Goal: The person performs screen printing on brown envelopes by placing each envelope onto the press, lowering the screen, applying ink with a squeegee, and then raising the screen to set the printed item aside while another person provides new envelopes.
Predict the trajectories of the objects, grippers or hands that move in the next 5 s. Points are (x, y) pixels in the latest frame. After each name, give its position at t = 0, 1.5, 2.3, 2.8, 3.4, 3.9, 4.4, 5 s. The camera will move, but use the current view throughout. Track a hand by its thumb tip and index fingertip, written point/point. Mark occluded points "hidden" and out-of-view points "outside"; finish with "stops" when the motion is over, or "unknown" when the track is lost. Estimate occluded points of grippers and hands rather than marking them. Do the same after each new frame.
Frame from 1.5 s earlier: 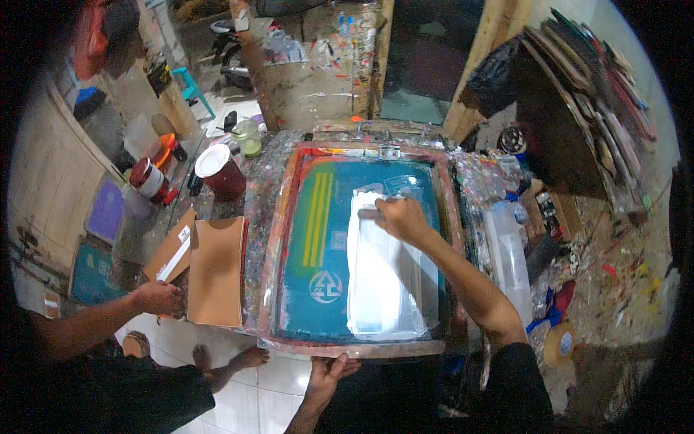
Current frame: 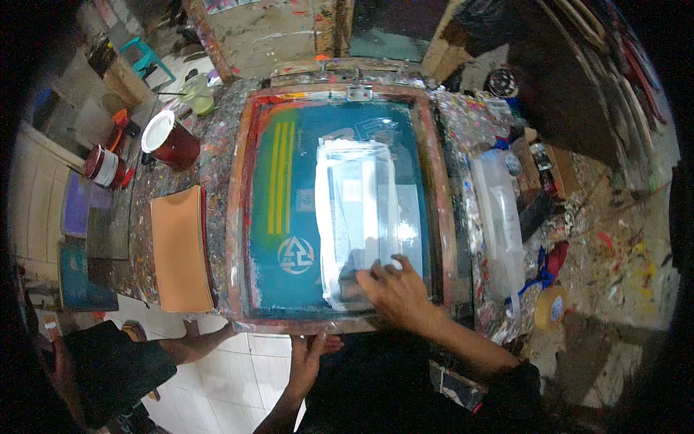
wooden screen printing frame with teal mesh: (338, 206) (323, 23) (353, 34) (365, 29) (379, 24) (308, 108) (331, 203) (332, 202)
small squeegee: (363, 289) hidden hidden hidden hidden outside (370, 289) (361, 195)
brown envelope: hidden (369, 166) (166, 234) (166, 234) hidden hidden hidden hidden
brown envelope: hidden (378, 230) (362, 191) (359, 224) (361, 223) (361, 245) hidden hidden
left hand: (322, 332)/(317, 324) (329, 213)/(325, 206) (329, 247)/(336, 228) (353, 286)/(359, 257) (353, 287)/(356, 258) (364, 300)/(354, 260) (334, 321)/(321, 304) (341, 328)/(338, 323)
right hand: (371, 285)/(364, 269) outside unknown

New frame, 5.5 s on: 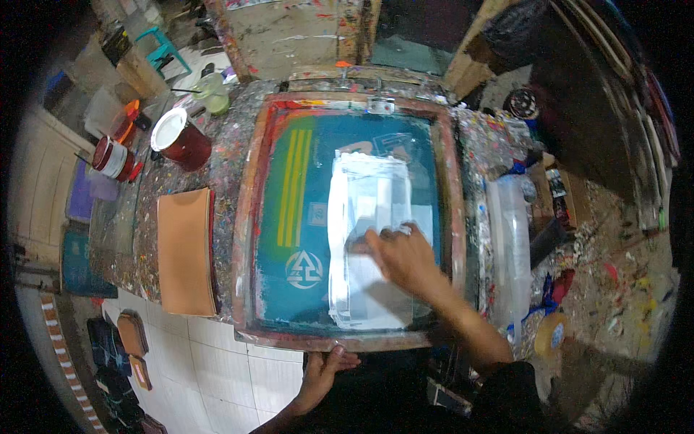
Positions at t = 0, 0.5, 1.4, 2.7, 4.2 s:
wooden screen printing frame with teal mesh: (349, 217) (355, 219) (368, 65) (379, 50) (400, 49)
small squeegee: (371, 245) (370, 326) outside hidden hidden
brown envelope: hidden hidden (405, 154) (151, 243) (151, 243)
brown envelope: (373, 153) (373, 153) (373, 153) (370, 219) (369, 237)
left hand: (338, 347)/(340, 344) (334, 344)/(333, 333) (384, 205)/(373, 191) (357, 214)/(365, 196) (360, 302)/(367, 276)
right hand: (379, 252)/(373, 234) (361, 336)/(381, 316) outside/(500, 1) unknown

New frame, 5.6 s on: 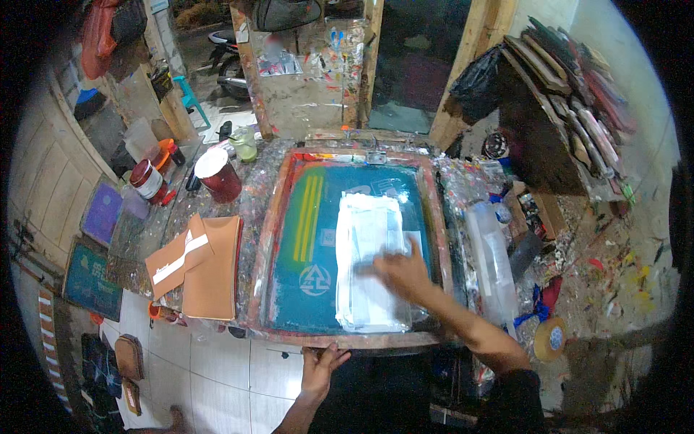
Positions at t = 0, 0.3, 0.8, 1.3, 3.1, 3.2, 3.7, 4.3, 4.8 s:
wooden screen printing frame with teal mesh: (349, 245) (349, 247) (353, 248) (358, 249) (350, 109) (352, 109) (395, 115) stops
small squeegee: (375, 270) (375, 227) (370, 212) (369, 332) hidden hidden hidden hidden hidden
brown envelope: (375, 209) (375, 209) (375, 209) (375, 209) (375, 209) (375, 209) (377, 223) (375, 249) (379, 250)
left hand: (335, 343)/(325, 335) (335, 349)/(330, 344) (331, 358)/(331, 356) (329, 347)/(332, 347) (183, 210)/(182, 198) (217, 220)/(217, 207) (355, 265)/(365, 252) (361, 302)/(364, 275) (364, 306)/(371, 281)
right hand: (380, 267)/(375, 261) (377, 236)/(381, 223) (377, 218)/(374, 205) (374, 334)/(374, 320) (398, 18)/(411, 21) (402, 21)/(410, 23) (391, 19)/(416, 35) (371, 5)/(380, 1) (373, 1)/outside

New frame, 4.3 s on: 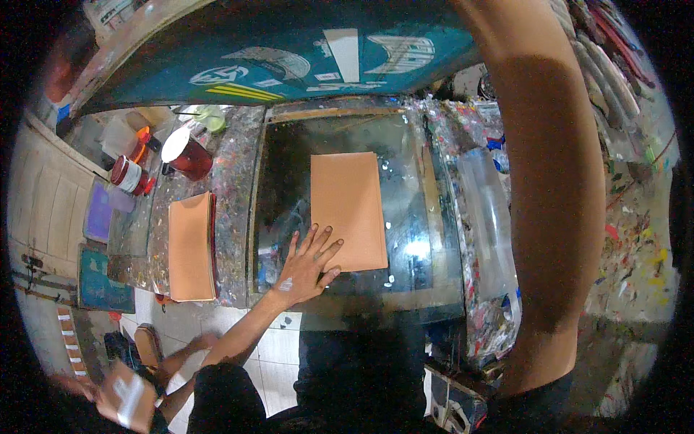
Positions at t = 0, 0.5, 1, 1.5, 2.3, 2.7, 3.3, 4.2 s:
wooden screen printing frame with teal mesh: (304, 56) (309, 52) (302, 54) (298, 59) (287, 175) (324, 208) stops
small squeegee: hidden hidden hidden hidden hidden (346, 288) (350, 209) (343, 155)
brown envelope: (347, 212) (353, 213) (352, 223) (350, 227) (345, 254) hidden hidden hidden
left hand: (339, 270)/(340, 241) (343, 275)/(348, 246) (340, 286)/(346, 257) (339, 287)/(341, 255) (316, 295)/(262, 244) (312, 315)/(304, 303) (322, 324)/(323, 323) (316, 323)/(316, 320)
right hand: outside outside outside outside (257, 154)/(319, 115) (346, 287)/(348, 273) (349, 207)/(346, 189) (347, 163)/(345, 152)

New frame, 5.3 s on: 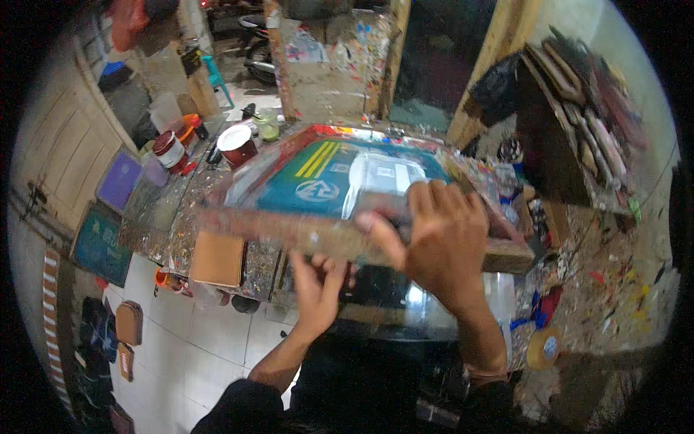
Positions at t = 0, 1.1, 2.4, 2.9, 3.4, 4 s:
wooden screen printing frame with teal mesh: (363, 195) (377, 95) (396, 95) hidden hidden (390, 93)
small squeegee: (388, 208) (408, 41) hidden hidden hidden hidden
brown envelope: hidden (421, 168) (220, 203) stops
brown envelope: hidden (388, 232) (394, 223) (377, 241) stops
left hand: (335, 256)/(325, 243) (397, 193)/(398, 188) (391, 261)/(386, 235) (390, 297)/(382, 268) stops
right hand: (366, 225)/(417, 211) (394, 42)/(437, 61) (396, 7)/(400, 3) unknown

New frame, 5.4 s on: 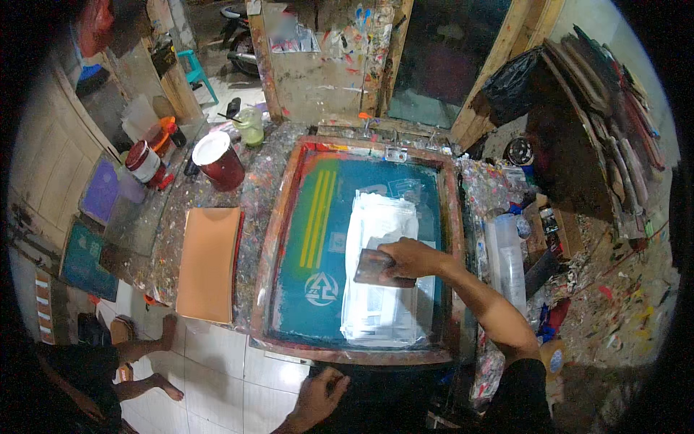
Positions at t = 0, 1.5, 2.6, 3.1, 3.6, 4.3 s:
wooden screen printing frame with teal mesh: (360, 247) (381, 222) (384, 88) (399, 115) (409, 114) (436, 108)
small squeegee: (384, 268) (436, 175) hidden hidden hidden hidden
brown envelope: hidden (418, 283) (203, 261) (184, 316) (184, 316) hidden
brown envelope: (464, 284) (464, 284) (464, 284) (406, 236) (415, 281) (417, 287)
left hand: (344, 376)/(334, 371) (343, 275)/(332, 271) (168, 213)/(170, 212) (388, 266)/(386, 235) (375, 323)/(378, 288) (378, 323)/(383, 288)
right hand: (385, 262)/(385, 249) (403, 203)/(470, 181) outside/(479, 5) outside/(437, 4) outside outside/(478, 21)

